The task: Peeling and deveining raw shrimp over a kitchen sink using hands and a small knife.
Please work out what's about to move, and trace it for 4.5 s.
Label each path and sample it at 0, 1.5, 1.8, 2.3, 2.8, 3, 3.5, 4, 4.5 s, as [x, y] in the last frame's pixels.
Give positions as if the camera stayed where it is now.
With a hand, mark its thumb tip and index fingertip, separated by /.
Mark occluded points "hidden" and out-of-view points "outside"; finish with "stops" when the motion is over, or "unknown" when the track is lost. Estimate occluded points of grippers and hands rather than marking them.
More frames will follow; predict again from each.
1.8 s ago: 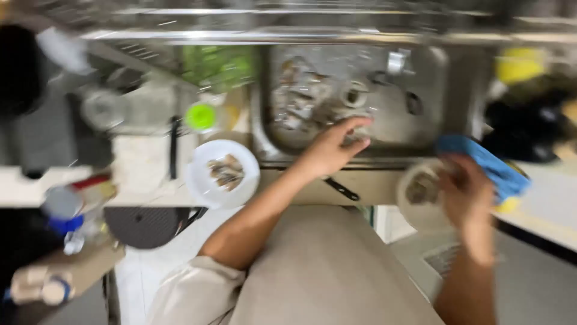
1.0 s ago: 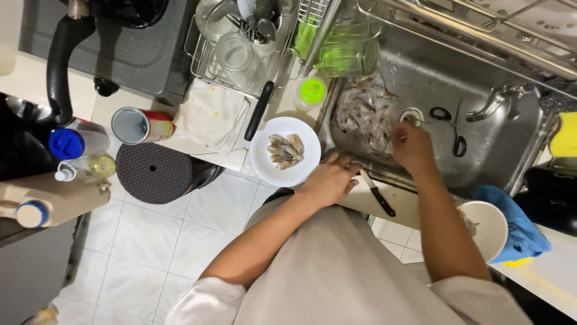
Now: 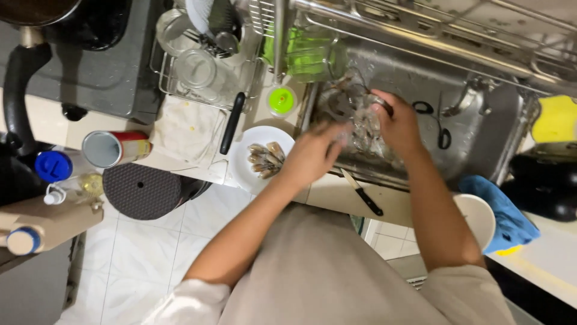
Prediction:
raw shrimp: [371, 102] [264, 183] [258, 187] [257, 194] [240, 177] [254, 164] [345, 155] [384, 146] [388, 142]
left hand: [342, 143]/[349, 128] [256, 171]/[273, 172] [252, 172]/[271, 177] [252, 175]/[267, 190] [227, 167]/[247, 174] [241, 156]/[253, 159] [332, 146]/[335, 147] [373, 135]/[378, 139] [379, 141]/[383, 136]
right hand: [373, 105]/[373, 91] [267, 193]/[269, 187] [259, 201]/[264, 190] [263, 211]/[265, 202] [279, 171]/[275, 155] [287, 165]/[278, 149] [345, 160]/[345, 145] [388, 150]/[383, 140] [396, 150]/[398, 135]

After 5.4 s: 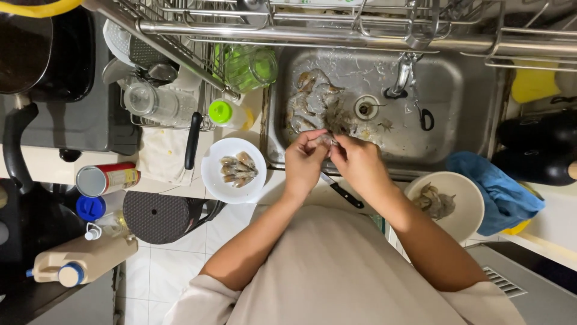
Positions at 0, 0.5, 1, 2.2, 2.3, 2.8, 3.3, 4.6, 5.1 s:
raw shrimp: [325, 140] [322, 140] [322, 140] [322, 141] [320, 142] [325, 142] [319, 141] [326, 141] [335, 152]
left hand: [327, 144]/[327, 130] [321, 143]/[321, 127] [317, 144]/[317, 128] [319, 146]/[322, 129] [320, 145]/[323, 130] [322, 145]/[322, 135] [317, 143]/[313, 137] [320, 142]/[326, 145] [330, 150]/[333, 140]
right hand: [336, 147]/[333, 140] [335, 146]/[330, 139] [333, 149]/[334, 142] [333, 146]/[329, 132] [335, 145]/[328, 134] [343, 134]/[334, 134] [352, 123]/[332, 120] [342, 143]/[339, 128] [342, 144]/[335, 141]

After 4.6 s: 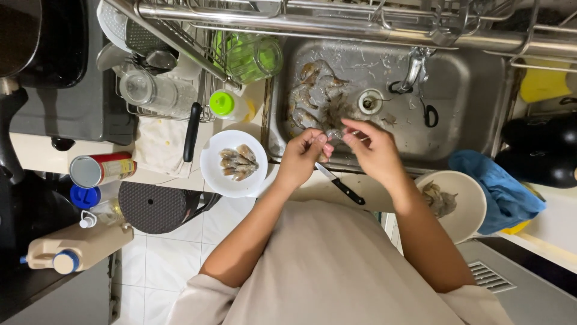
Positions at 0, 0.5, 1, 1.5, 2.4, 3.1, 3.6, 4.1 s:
raw shrimp: [330, 136] [339, 148] [327, 142] [320, 131] [324, 126] [321, 128] [323, 131] [323, 134]
small black-handled knife: [340, 183] [340, 183] [337, 181] [366, 155] [342, 151] [340, 157] [341, 151] [341, 158]
left hand: [324, 137]/[330, 141] [334, 146]/[337, 136] [324, 138]/[323, 139] [321, 137]/[325, 120] [326, 136]/[325, 119] [324, 136]/[321, 121] [327, 139]/[325, 123] [326, 139]/[328, 122]
right hand: [346, 138]/[344, 123] [347, 140]/[340, 138] [333, 190]/[346, 183] [365, 167]/[367, 160] [336, 166]/[343, 163] [340, 173]/[345, 171] [342, 166]/[344, 165] [344, 171]/[347, 169]

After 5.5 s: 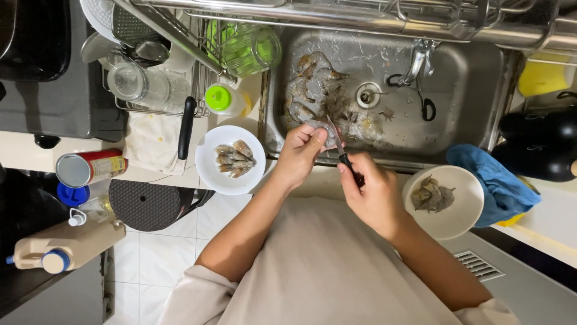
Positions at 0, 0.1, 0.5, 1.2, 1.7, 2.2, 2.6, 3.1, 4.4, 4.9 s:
raw shrimp: [325, 134] [324, 133] [328, 139] [329, 138] [331, 139] [332, 143] [330, 141] [327, 137] [335, 142] [334, 146]
small black-handled knife: [342, 152] [342, 151] [343, 150] [343, 152] [342, 153] [342, 149] [340, 150] [338, 152] [364, 158] [362, 157]
left hand: [320, 133]/[327, 132] [329, 129]/[338, 128] [332, 137]/[339, 138] [333, 135]/[338, 137] [332, 134]/[340, 138] [333, 138]/[333, 151] [335, 130]/[338, 144] [325, 129]/[334, 130] [335, 149]/[335, 130] [340, 150]/[342, 134]
right hand: [344, 166]/[347, 165] [344, 166]/[348, 165] [345, 164]/[347, 165] [347, 165]/[347, 168] [345, 167]/[346, 169] [344, 161]/[346, 165] [343, 164]/[344, 166] [337, 165]/[339, 167] [345, 152]/[350, 149] [370, 165]/[366, 153]

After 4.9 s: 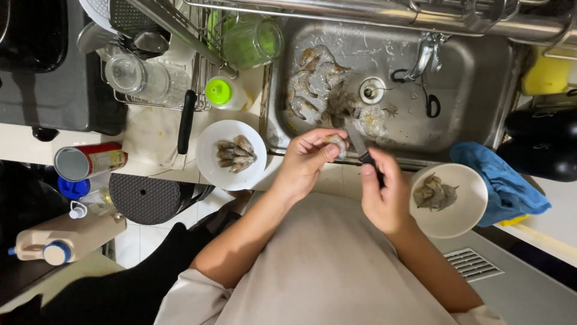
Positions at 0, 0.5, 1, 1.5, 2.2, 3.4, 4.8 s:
raw shrimp: [336, 143] [337, 150] [334, 151] [335, 153] [333, 160] [331, 150] [315, 127]
small black-handled knife: [364, 154] [360, 168] [356, 168] [355, 170] [364, 175] [354, 169] [342, 173]
left hand: [342, 147]/[344, 130] [346, 157]/[340, 141] [338, 153]/[336, 141] [341, 160]/[337, 147] [348, 169]/[343, 154] [337, 155]/[333, 141] [310, 125]/[315, 116]
right hand: [373, 163]/[369, 150] [365, 178]/[367, 169] [362, 179]/[363, 169] [361, 182]/[362, 173] [369, 181]/[369, 170] [359, 179]/[358, 173] [345, 185]/[343, 178]

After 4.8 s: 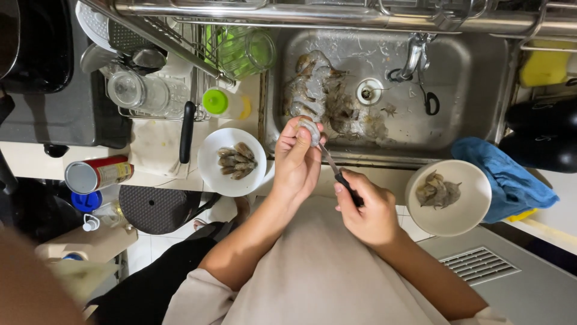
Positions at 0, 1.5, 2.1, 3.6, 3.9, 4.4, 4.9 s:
raw shrimp: [309, 130] [325, 157] [322, 160] [327, 161] [326, 160] [329, 157] [317, 145]
small black-handled knife: [338, 174] [337, 144] [351, 147] [354, 153] [354, 152] [361, 143] [361, 147]
left hand: [304, 128]/[309, 119] [322, 155]/[328, 148] [316, 153]/[327, 154] [325, 160]/[327, 153] [325, 160]/[327, 152] [326, 157]/[329, 149] [311, 143]/[318, 137]
right hand: [342, 186]/[339, 179] [335, 156]/[334, 162] [344, 156]/[338, 159] [340, 158]/[342, 158] [343, 155]/[342, 157] [350, 157]/[345, 163] [350, 161]/[346, 167]

